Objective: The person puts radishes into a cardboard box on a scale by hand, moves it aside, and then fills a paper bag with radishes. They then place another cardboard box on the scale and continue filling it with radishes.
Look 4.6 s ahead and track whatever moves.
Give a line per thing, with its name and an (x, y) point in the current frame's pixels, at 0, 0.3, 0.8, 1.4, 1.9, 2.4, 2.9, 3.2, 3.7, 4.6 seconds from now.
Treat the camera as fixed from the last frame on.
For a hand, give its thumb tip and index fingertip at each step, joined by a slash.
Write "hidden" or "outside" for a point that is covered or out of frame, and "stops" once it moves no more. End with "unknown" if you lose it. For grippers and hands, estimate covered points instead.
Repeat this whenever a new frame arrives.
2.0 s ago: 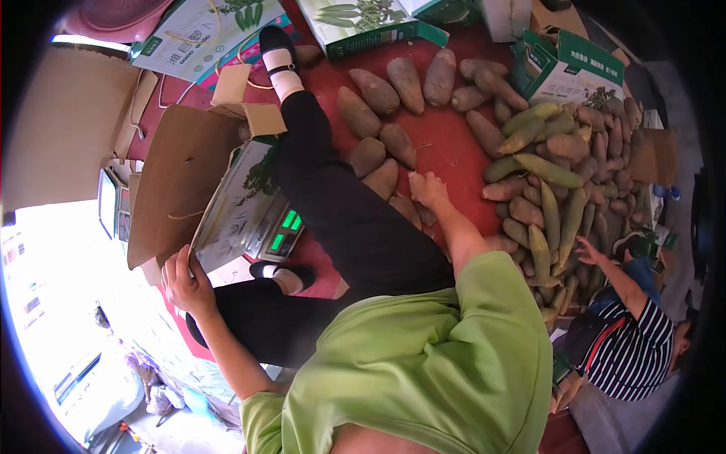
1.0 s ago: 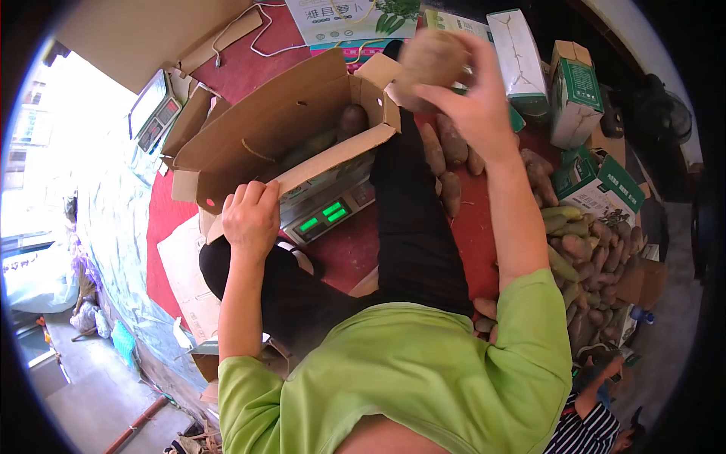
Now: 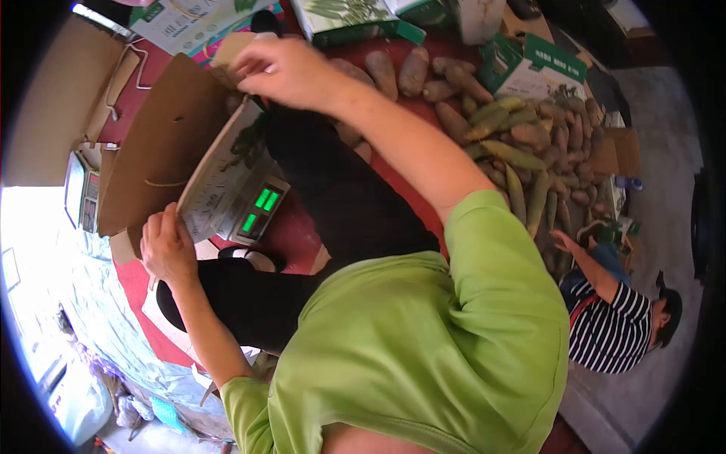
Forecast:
large green and white cardboard box: (187, 153) (199, 150) (206, 150) (207, 145) (200, 146) (183, 157) (181, 157) (194, 148) (207, 151) (206, 149)
long brown radish: hidden hidden hidden (428, 256) (427, 241) (424, 137) (187, 99) hidden hidden hidden
right hand: (246, 88)/(241, 72) (424, 148)/(425, 140) (431, 249)/(434, 245) (426, 237)/(428, 227) (415, 234)/(420, 226) (418, 146)/(431, 122) (208, 94)/(217, 47) (340, 96)/(344, 83) (451, 217)/(454, 211) (475, 207)/(474, 203)

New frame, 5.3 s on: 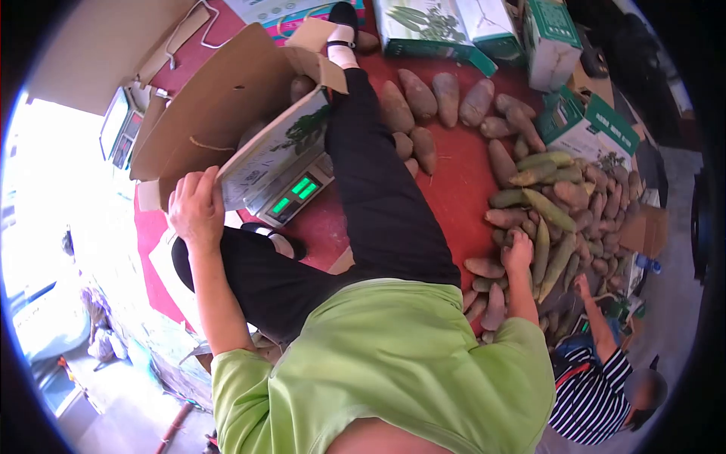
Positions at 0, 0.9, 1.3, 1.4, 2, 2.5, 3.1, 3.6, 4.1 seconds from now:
large green and white cardboard box: (244, 125) (226, 133) (260, 119) (260, 122) (257, 130) (247, 135) (229, 138) (217, 140) (224, 128)
yellow-green radish: (516, 244) (260, 84) hidden hidden hidden hidden (269, 120) stops
slender green radish: (541, 250) (541, 250) (541, 250) (541, 250) (541, 242) (537, 237) (523, 212) (462, 69) (235, 127)
left hand: (214, 181)/(215, 169) (213, 184)/(214, 171) (217, 176)/(216, 167) (219, 176)/(217, 167) (217, 175)/(213, 168) (216, 178)/(217, 168) (220, 188)/(217, 179) (221, 201)/(219, 187) (213, 192)/(214, 178)
right hand: (510, 248)/(514, 232) (299, 63)/(312, 30) (448, 163)/(453, 152) (465, 194)/(470, 185) (532, 243)/(542, 236) (535, 242)/(546, 233) (516, 224)/(529, 208) (449, 80)/(479, 48) (297, 75)/(302, 47)

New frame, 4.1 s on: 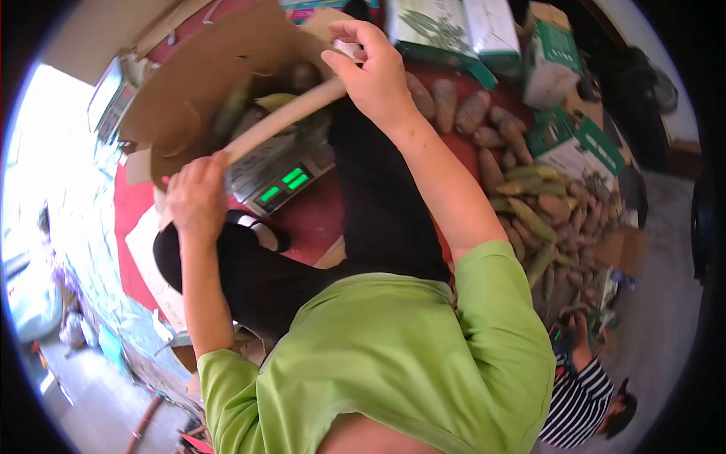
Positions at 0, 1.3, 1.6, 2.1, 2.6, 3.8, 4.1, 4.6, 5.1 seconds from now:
large green and white cardboard box: (238, 102) (272, 107) (270, 107) (268, 108) (249, 111) (236, 131) (242, 131) (271, 111) (260, 118)
long green radish: (540, 263) (545, 264) (539, 267) (523, 259) (513, 252) hidden hidden hidden hidden
left hand: (216, 168)/(220, 153) (223, 154)/(216, 143) (218, 154)/(214, 145) (222, 157)/(222, 146) (224, 170)/(225, 155) (221, 162)/(216, 155) (223, 159)/(213, 149) (207, 147)/(199, 131) (211, 146)/(203, 137)
right hand: (329, 58)/(338, 32) (517, 277)/(526, 272) (516, 282)/(537, 283) (509, 282)/(526, 282) (495, 267)/(506, 269) (393, 80)/(402, 57) (444, 201)/(446, 192) (440, 261)/(442, 256) (443, 256)/(445, 251)

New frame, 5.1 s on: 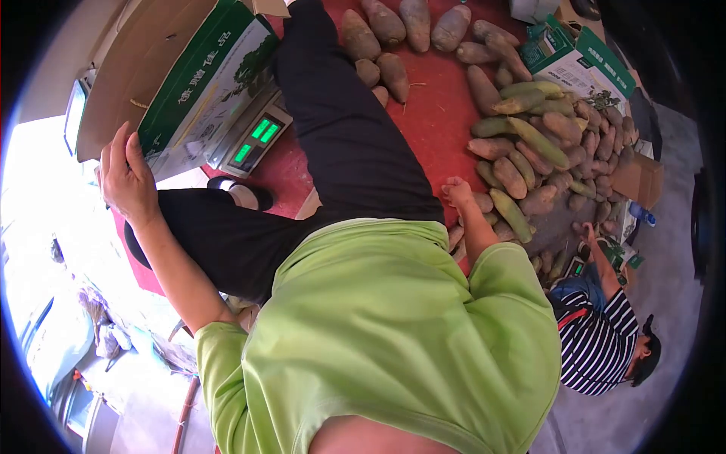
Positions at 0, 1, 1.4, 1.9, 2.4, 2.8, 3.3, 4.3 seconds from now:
large green and white cardboard box: (176, 85) (188, 73) (181, 87) (171, 84) (140, 79) (125, 88) (118, 102) (179, 90)
reddish-brown oblong radish: (509, 177) (511, 180) (511, 174) (506, 182) (458, 140) (422, 44) outside (207, 51)
left hand: (132, 132)/(128, 126) (131, 130)/(131, 120) (138, 123)/(135, 117) (146, 125)/(139, 122) (150, 147)/(135, 137) (147, 157)/(131, 145) (130, 162)/(117, 155) (73, 231)/(74, 215)
right hand: (441, 187)/(443, 182) (501, 164)/(502, 155) (502, 175)/(498, 156) (496, 184)/(496, 167) (462, 145)/(472, 122) (434, 53)/(451, 28) outside outside

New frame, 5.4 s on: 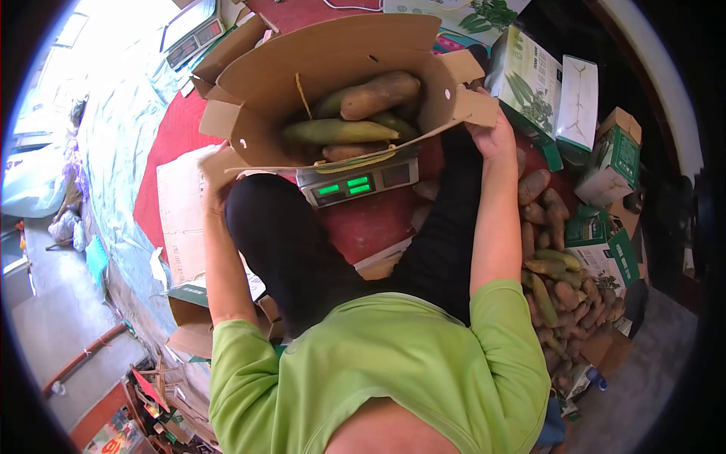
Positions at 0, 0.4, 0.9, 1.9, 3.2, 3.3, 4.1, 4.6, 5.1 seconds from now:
large green and white cardboard box: (346, 100) (346, 100) (324, 109) (175, 199) (191, 270) stops
small green and white cardboard box: (611, 159) (611, 159) (611, 159) (611, 159) (611, 159) (611, 159) (613, 156) (609, 154) (591, 171)
left hand: (217, 152)/(233, 142) (220, 140)/(237, 138) (226, 138)/(243, 138) (131, 239)/(141, 231) (160, 183)/(157, 167) (201, 159)/(199, 140) (371, 127)/(376, 117) (370, 132)/(376, 122) unknown
right hand: (487, 96)/(476, 88) (469, 91)/(461, 87) (461, 89)/(452, 82) (228, 155)/(231, 152) (385, 90)/(380, 78) (460, 98)/(457, 87) (618, 184)/(631, 184) (620, 179)/(638, 183) (572, 202)/(593, 210)

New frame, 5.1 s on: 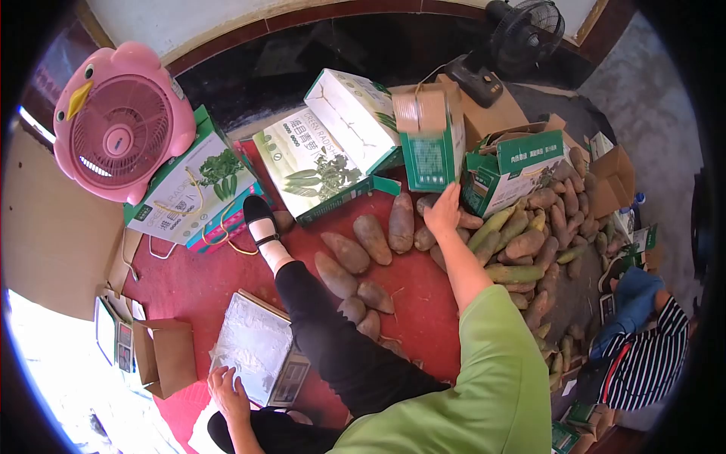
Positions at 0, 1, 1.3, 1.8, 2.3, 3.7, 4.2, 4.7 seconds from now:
small green and white cardboard box: (429, 136) (435, 148) (423, 185) (338, 217) (187, 342) (220, 359) (223, 368) (221, 370)
right hand: (430, 206)/(454, 183) (422, 177)/(422, 168) (419, 186)/(425, 172) (293, 287)/(287, 253) (220, 404)/(215, 396) (440, 364)/(439, 360) (459, 369)/(457, 368) (471, 364)/(467, 356)

